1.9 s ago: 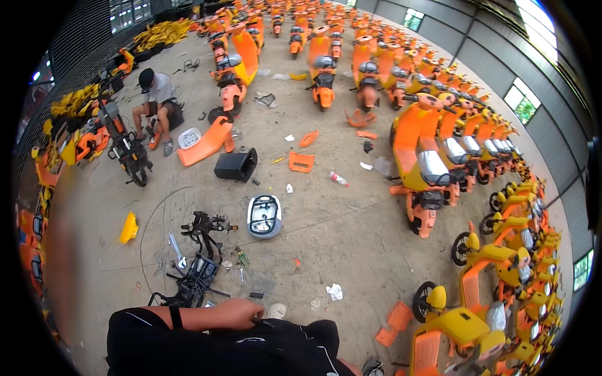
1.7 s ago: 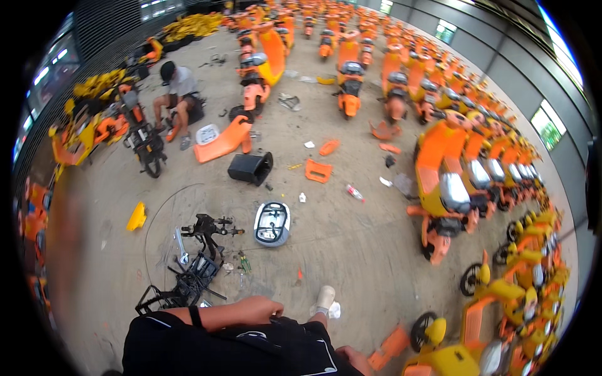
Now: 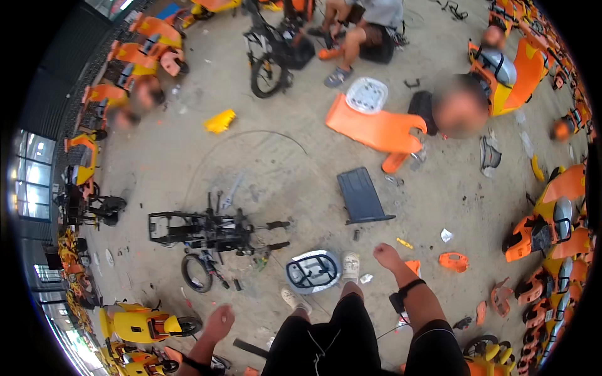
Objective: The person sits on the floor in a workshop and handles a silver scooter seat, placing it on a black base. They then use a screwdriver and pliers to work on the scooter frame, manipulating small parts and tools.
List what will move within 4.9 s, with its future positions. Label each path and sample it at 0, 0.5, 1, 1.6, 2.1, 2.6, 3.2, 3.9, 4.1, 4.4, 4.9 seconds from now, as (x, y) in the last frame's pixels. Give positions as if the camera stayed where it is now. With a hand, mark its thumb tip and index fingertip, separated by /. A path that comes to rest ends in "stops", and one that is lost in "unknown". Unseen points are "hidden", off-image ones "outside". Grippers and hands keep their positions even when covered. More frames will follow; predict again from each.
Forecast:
black plastic storage box: (362, 196) (360, 193) (350, 212) (279, 300) (265, 316) (286, 324) (294, 324) stops
silver scooter seat: (313, 271) (313, 271) (313, 271) (313, 271) (313, 271) (313, 271) (313, 271) (300, 276) (299, 296) (278, 363) outside
left hand: (231, 315)/(227, 307) outside outside (244, 370)/(245, 368) outside outside outside outside outside (244, 358)/(248, 352) outside
right hand: (374, 251)/(376, 251) (376, 217)/(377, 210) (361, 204)/(363, 202) (294, 288)/(298, 286) (282, 313)/(283, 312) (301, 322)/(307, 319) (318, 307)/(320, 304) (310, 278)/(312, 274) (306, 303)/(310, 297) outside outside

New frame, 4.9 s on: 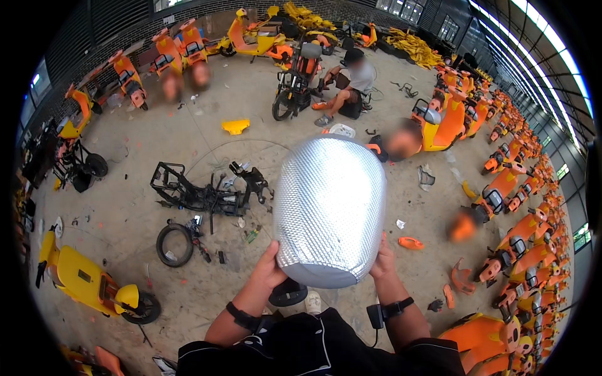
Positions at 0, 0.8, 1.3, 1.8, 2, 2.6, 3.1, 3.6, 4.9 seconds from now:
silver scooter seat: (329, 211) (315, 195) (302, 235) (300, 249) (295, 258) (294, 257) (282, 274) (280, 265) (317, 282)
left hand: (274, 240)/(295, 235) (311, 244)/(302, 229) (299, 271)/(291, 258) (293, 286)/(283, 275) (285, 296)/(277, 285) (282, 284)/(276, 278) (260, 300)/(257, 293) (261, 291)/(258, 283) (315, 291)/(315, 285)
right hand: (377, 238)/(368, 226) (377, 215)/(377, 204) (334, 236)/(332, 215) (333, 213)/(327, 202) (353, 196)/(351, 183) (323, 237)/(319, 227) (328, 275)/(329, 270) (363, 231)/(360, 211) (335, 288)/(323, 268)

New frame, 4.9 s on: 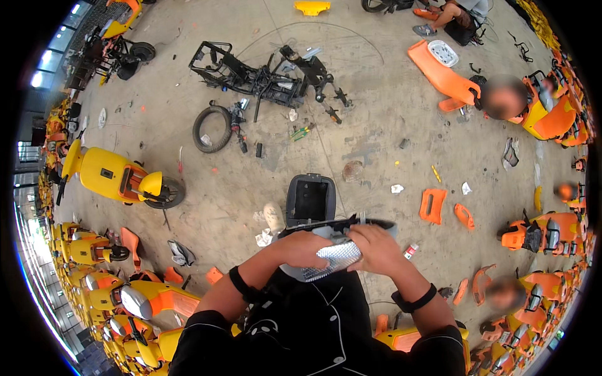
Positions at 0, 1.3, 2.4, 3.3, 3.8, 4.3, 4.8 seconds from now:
silver scooter seat: (334, 252) (304, 211) (282, 215) (259, 214) (248, 204) (199, 263) (216, 300)
left hand: (325, 266)/(331, 253) (271, 194)/(280, 200) (241, 206)/(255, 208) (224, 220)/(235, 219) (244, 215)/(246, 207) (211, 269)/(202, 264) (218, 304)/(210, 305)
right hand: (352, 266)/(351, 236) (327, 212)/(334, 207) (302, 200)/(295, 205) (319, 208)/(321, 207) (371, 248)/(378, 248) (346, 222)/(353, 223) (302, 206)/(310, 206)

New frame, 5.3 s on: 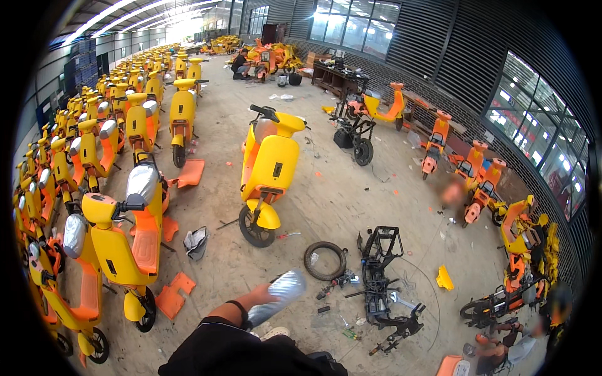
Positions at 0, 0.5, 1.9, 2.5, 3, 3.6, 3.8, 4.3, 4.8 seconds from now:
silver scooter seat: (278, 296) (329, 300) (301, 372) (312, 370) (309, 368) (314, 369) stops
left hand: (279, 300)/(275, 291) (333, 302)/(327, 297) (308, 349)/(298, 349) (300, 371)/(305, 348) (295, 370)/(302, 348) outside/(312, 373) outside (316, 373)/(328, 367) (320, 373)/(330, 368)

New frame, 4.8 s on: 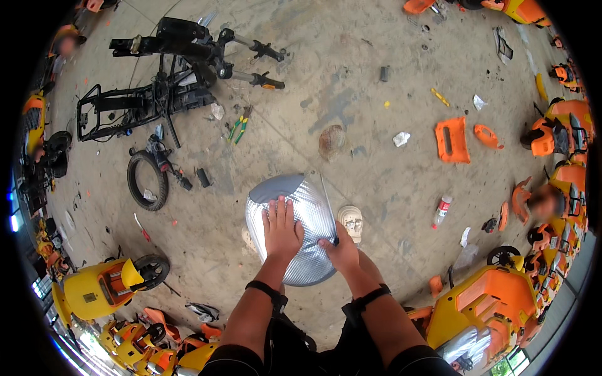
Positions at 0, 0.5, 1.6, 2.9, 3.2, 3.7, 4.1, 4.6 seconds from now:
long black-handled screwdriver: (332, 224) (335, 222) (339, 217) (348, 214) (344, 217) (342, 216) (337, 218) (343, 218)
left hand: (298, 223)/(288, 202) (313, 257)/(304, 237) (315, 278)/(328, 263) (272, 215)/(253, 202) (290, 206)/(272, 187) (319, 235)/(322, 218) (321, 249)/(322, 230) (319, 250)/(321, 232)
right hand: (321, 242)/(335, 222) (323, 241)/(338, 220) (328, 230)/(334, 215) (339, 226)/(344, 214) (335, 231)/(340, 217) (332, 232)/(337, 218) (329, 234)/(335, 222) (329, 231)/(335, 225)

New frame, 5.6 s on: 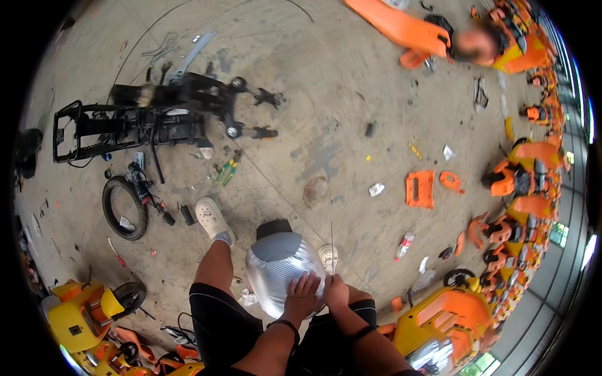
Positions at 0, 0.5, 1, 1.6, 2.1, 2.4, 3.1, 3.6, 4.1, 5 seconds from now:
silver scooter seat: (284, 274) (281, 270) (294, 260) stops
long black-handled screwdriver: (333, 265) (339, 221) (382, 183) (347, 220) (288, 194) (230, 199) (259, 165) (256, 195) (255, 206) (260, 198)
clear plastic bag of screws: (315, 191) (315, 191) (315, 191) (315, 191) (315, 191) (315, 191) (315, 191) (315, 191) (316, 191) (335, 211)
left hand: (315, 294)/(318, 280) (323, 278)/(317, 258) (300, 199)/(296, 189) (307, 231)/(316, 225) (302, 246)/(299, 229) (252, 234)/(256, 233) (248, 197)/(240, 197) (239, 215)/(235, 210) (241, 225)/(235, 223) (243, 222)/(238, 219)
right hand: (326, 275)/(329, 281) (335, 222)/(329, 223) (377, 180)/(370, 181) (345, 224)/(330, 219) (296, 229)/(301, 205) (388, 150)/(366, 177) (338, 164)/(336, 166) (333, 202)/(333, 203) (333, 198)/(334, 199) (341, 229)/(345, 232)

